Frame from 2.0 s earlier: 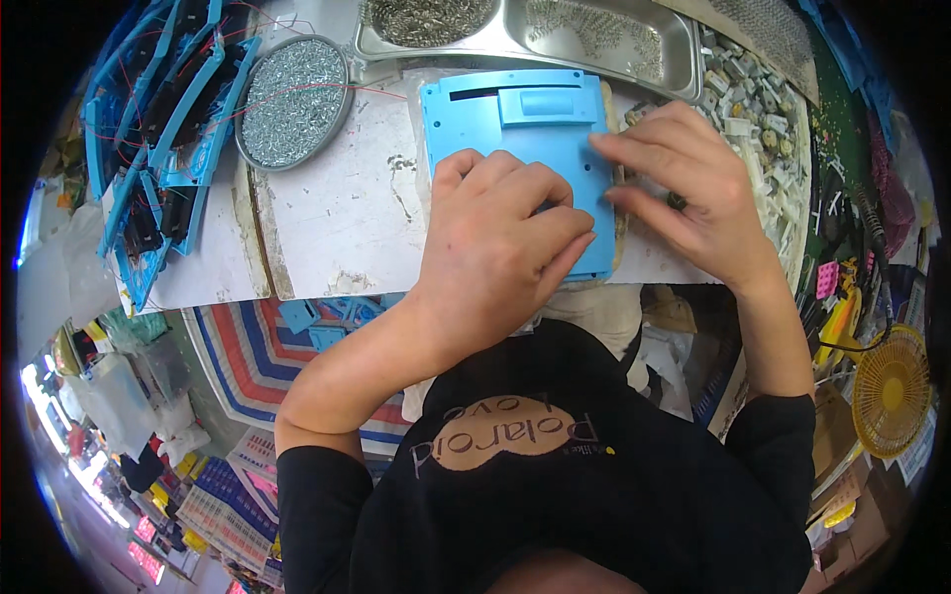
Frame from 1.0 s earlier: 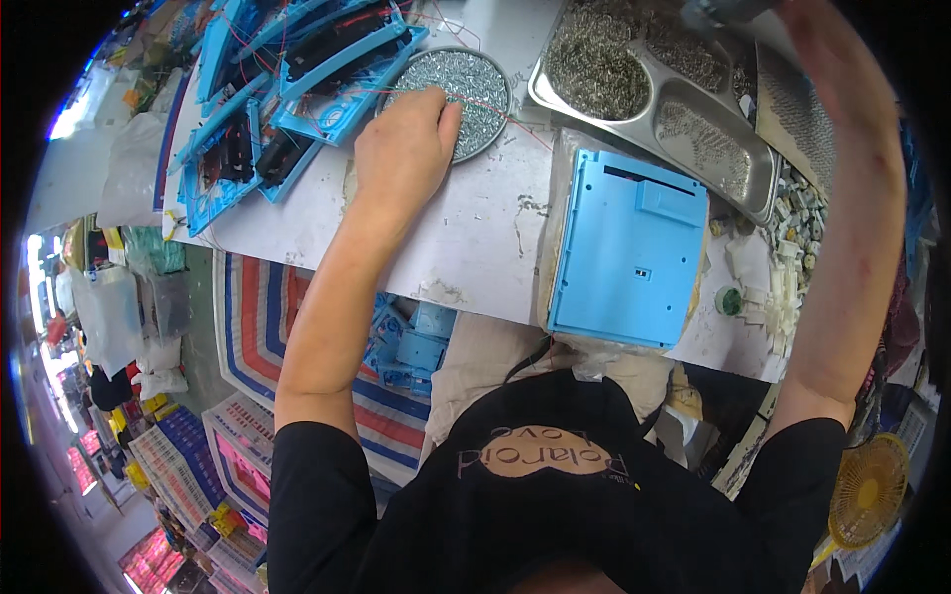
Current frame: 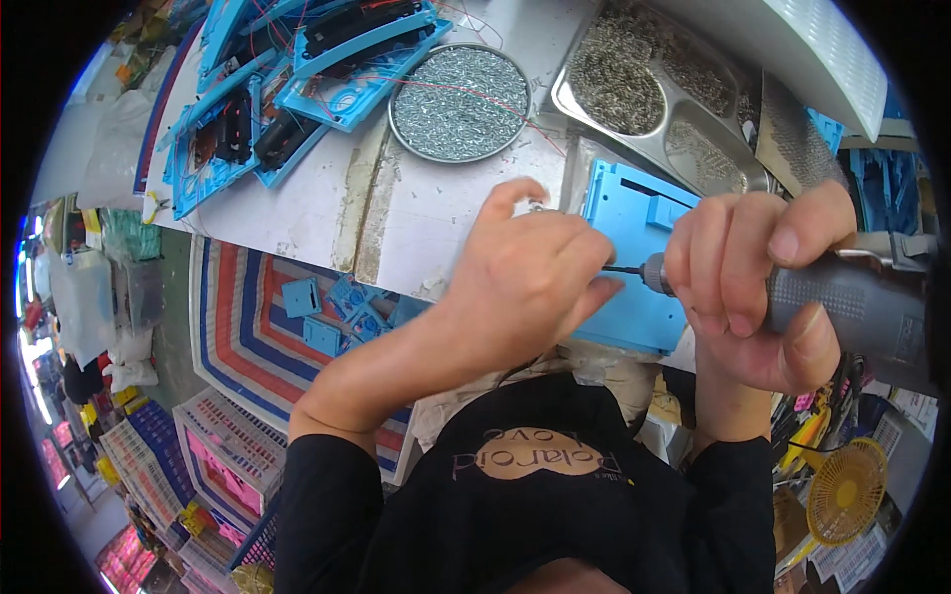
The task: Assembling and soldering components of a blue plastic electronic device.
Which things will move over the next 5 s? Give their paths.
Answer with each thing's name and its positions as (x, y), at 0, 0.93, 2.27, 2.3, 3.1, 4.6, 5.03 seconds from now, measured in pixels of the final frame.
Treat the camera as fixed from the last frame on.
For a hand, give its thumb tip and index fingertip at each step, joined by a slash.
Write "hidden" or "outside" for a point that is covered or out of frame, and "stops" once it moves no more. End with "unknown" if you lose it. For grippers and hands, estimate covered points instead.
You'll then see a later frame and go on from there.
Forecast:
gray electric screwdriver: (825, 301) (808, 437) (845, 352) (840, 347) (846, 236) (865, 294) (804, 147)
left hand: (591, 270)/(602, 245) (468, 112)/(451, 109) (620, 285)/(607, 280) (619, 286)/(608, 280) (619, 303)/(622, 285) (607, 306)/(606, 292) (612, 299)/(594, 287)
right hand: (811, 351)/(791, 246) (766, 452)/(775, 391) (768, 353)/(784, 324) (760, 342)/(778, 313) (765, 216)/(764, 198) (823, 373)/(805, 261) (734, 133)/(717, 92)

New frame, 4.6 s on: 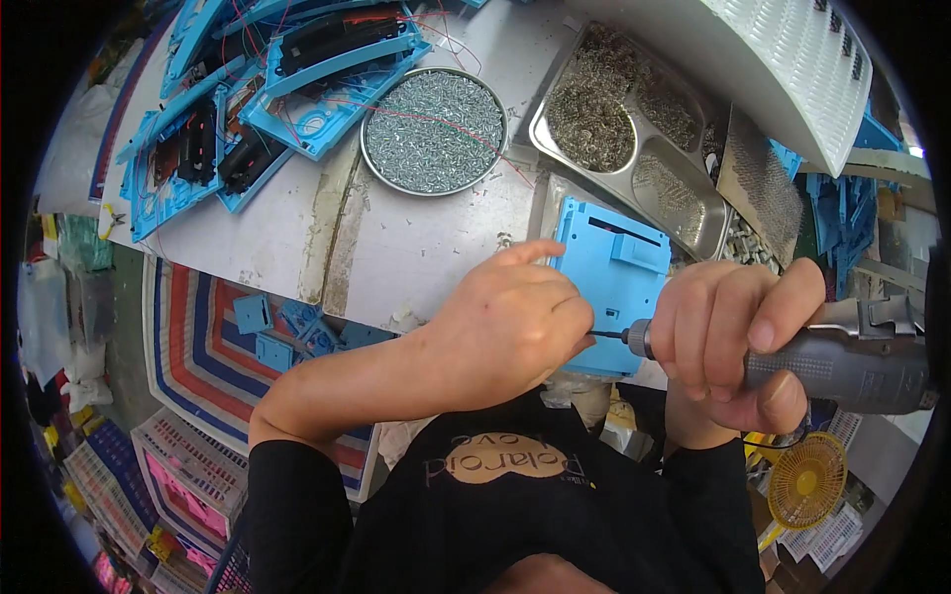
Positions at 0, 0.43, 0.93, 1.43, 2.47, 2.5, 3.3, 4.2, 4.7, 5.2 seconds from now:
gray electric screwdriver: (817, 364) (776, 218) (746, 183) (737, 261) (734, 393) (728, 396) (698, 444) (642, 512) (828, 394) (811, 348)
left hand: (575, 340)/(576, 329) (578, 330)/(563, 322) (576, 337)/(569, 334) (580, 334)/(576, 326) (445, 162)/(434, 151) (439, 158)/(430, 149) (530, 336)/(537, 324) (534, 351)/(568, 325) (592, 336)/(634, 318) (590, 329)/(629, 312)
right hand: (776, 423)/(769, 333) (716, 202)/(704, 158) (627, 171)/(640, 168) (617, 233)/(633, 216) (697, 411)/(698, 335) (686, 414)/(689, 338) (660, 438)/(669, 374) (548, 454)/(571, 436) (789, 369)/(799, 322) (746, 320)/(752, 294)

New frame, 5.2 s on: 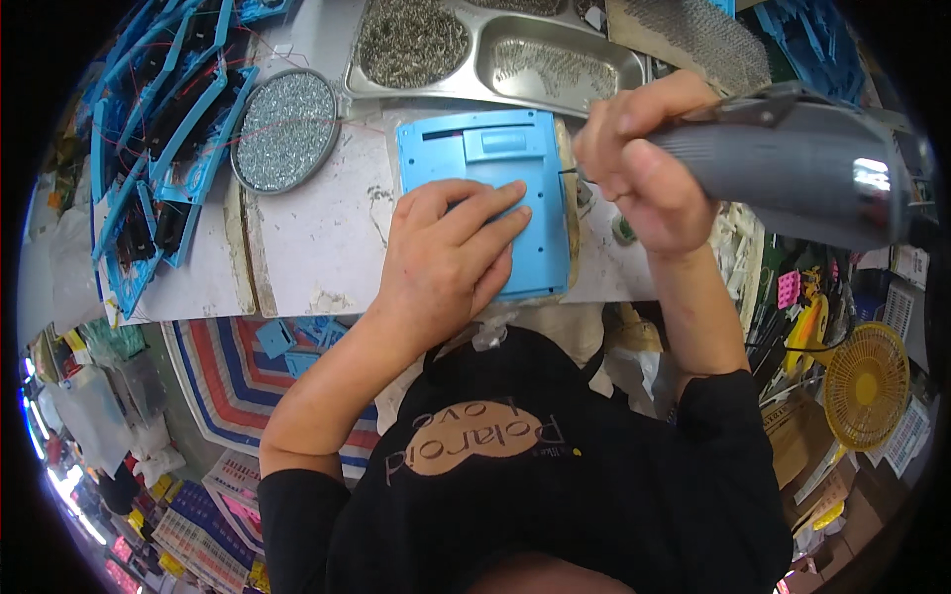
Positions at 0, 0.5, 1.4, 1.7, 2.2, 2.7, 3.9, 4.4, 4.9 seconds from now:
open blue housing with circuit board and wires: hidden hidden (120, 216) (128, 203) (70, 289) (406, 210) (481, 202) stops
left hand: (494, 252)/(525, 217) (486, 159)/(480, 109) (135, 328)/(130, 333) (101, 243)/(114, 252) (49, 325)/(55, 313) (302, 293)/(299, 248) (476, 279)/(475, 252) (514, 234)/(514, 216) (508, 336)/(525, 321)
right hand: (638, 162)/(636, 123) (796, 313)/(784, 213) outside (731, 16)/outside unknown

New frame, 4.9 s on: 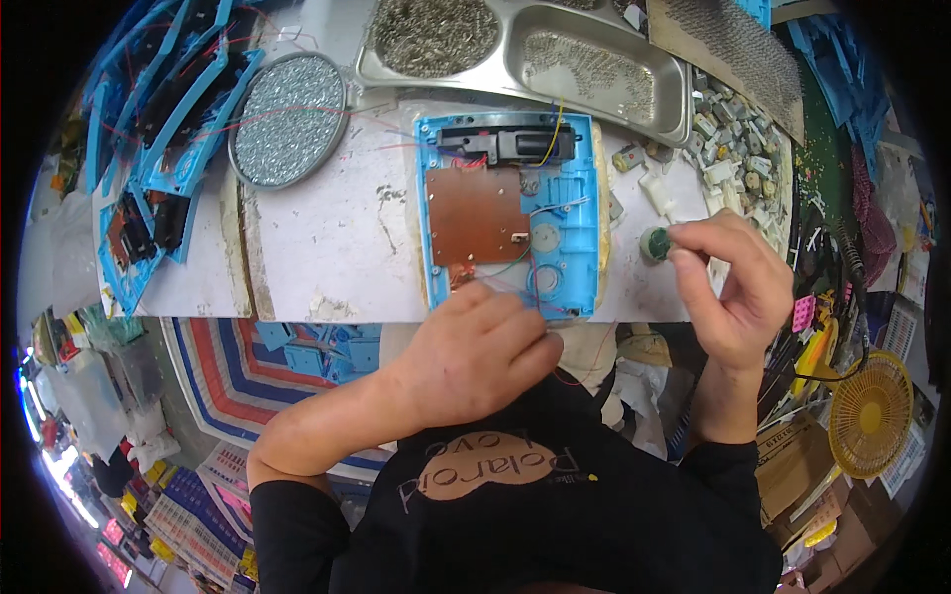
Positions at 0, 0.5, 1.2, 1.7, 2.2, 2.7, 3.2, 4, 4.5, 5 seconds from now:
white plastic slider piece: hidden hidden hidden hidden hidden (657, 203) (661, 187) (748, 217) (741, 216) (731, 212)
left hand: (525, 357)/(547, 343) (421, 315)/(411, 319) (457, 333)/(450, 318) (461, 335)/(457, 320) (464, 327)/(459, 312) (450, 324)/(450, 309) (438, 334)/(448, 313) (625, 90)/(623, 80) (635, 98)/(647, 92) (629, 93)/(622, 80)
right hand: (671, 255)/(675, 231) (518, 322)/(498, 289) (551, 283)/(557, 252) unknown

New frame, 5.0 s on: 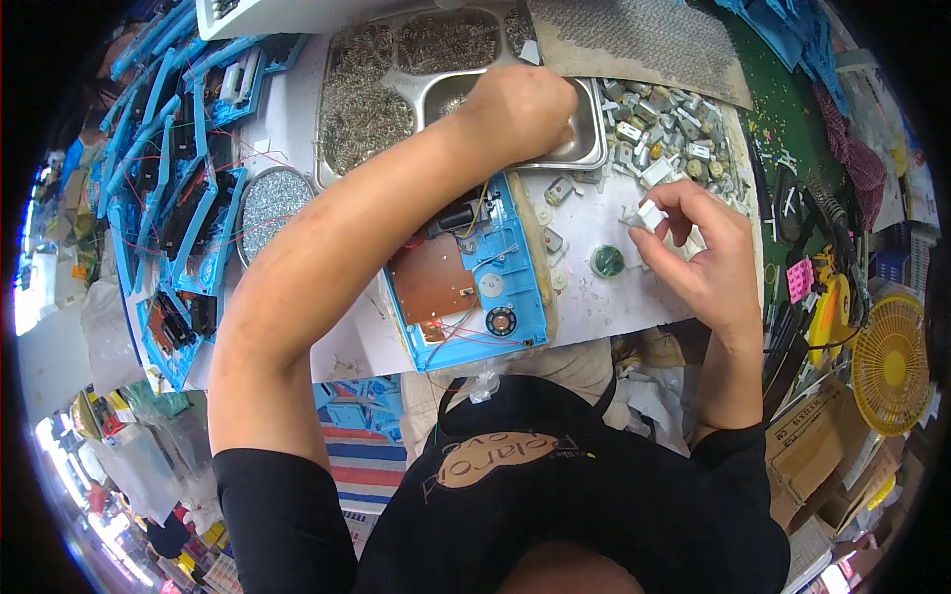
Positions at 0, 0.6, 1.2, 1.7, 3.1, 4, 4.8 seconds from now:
white plastic slider piece: (649, 217) (649, 253) (553, 342) (542, 348) (505, 283) stops
small metal spring: hidden hidden (510, 338) (516, 342) (476, 288) hidden hidden
small silver motor: hidden hidden hidden hidden hidden (718, 137) (640, 256)
left hand: (553, 124)/(545, 113) (549, 117)/(551, 111) (484, 335)/(504, 323) (487, 339)/(509, 338) (465, 276)/(459, 271) (460, 293)/(458, 288) (633, 261)/(621, 237)
right hand: (641, 234)/(651, 204) (639, 265)/(645, 234) (563, 355)/(554, 327) (563, 357)/(543, 342) (542, 285)/(517, 266) (718, 137)/(724, 131) (640, 287)/(655, 247)

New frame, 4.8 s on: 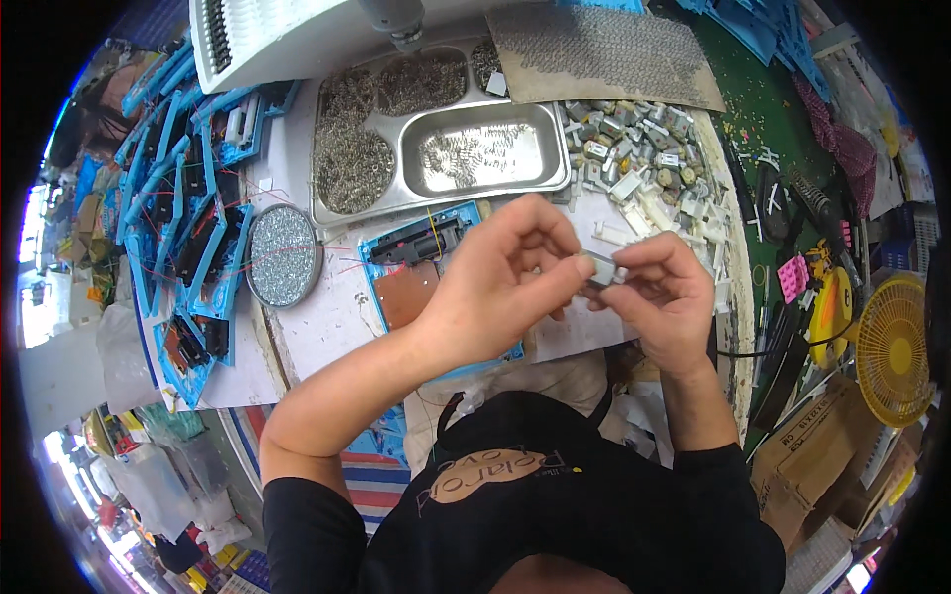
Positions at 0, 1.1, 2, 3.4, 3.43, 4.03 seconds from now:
small silver motor: (600, 269) (620, 263) (519, 332) (524, 341) (527, 338) (581, 240)
left hand: (589, 273)/(579, 252) (541, 49)/(522, 39) (506, 363)/(492, 327) (462, 342)/(444, 316) (453, 330)/(433, 299) (447, 279)/(444, 269)
right hand: (605, 298)/(619, 259) (626, 287)/(617, 246) (525, 358)/(505, 307) (535, 351)/(513, 330) (539, 347)/(518, 326) (583, 256)/(578, 210)

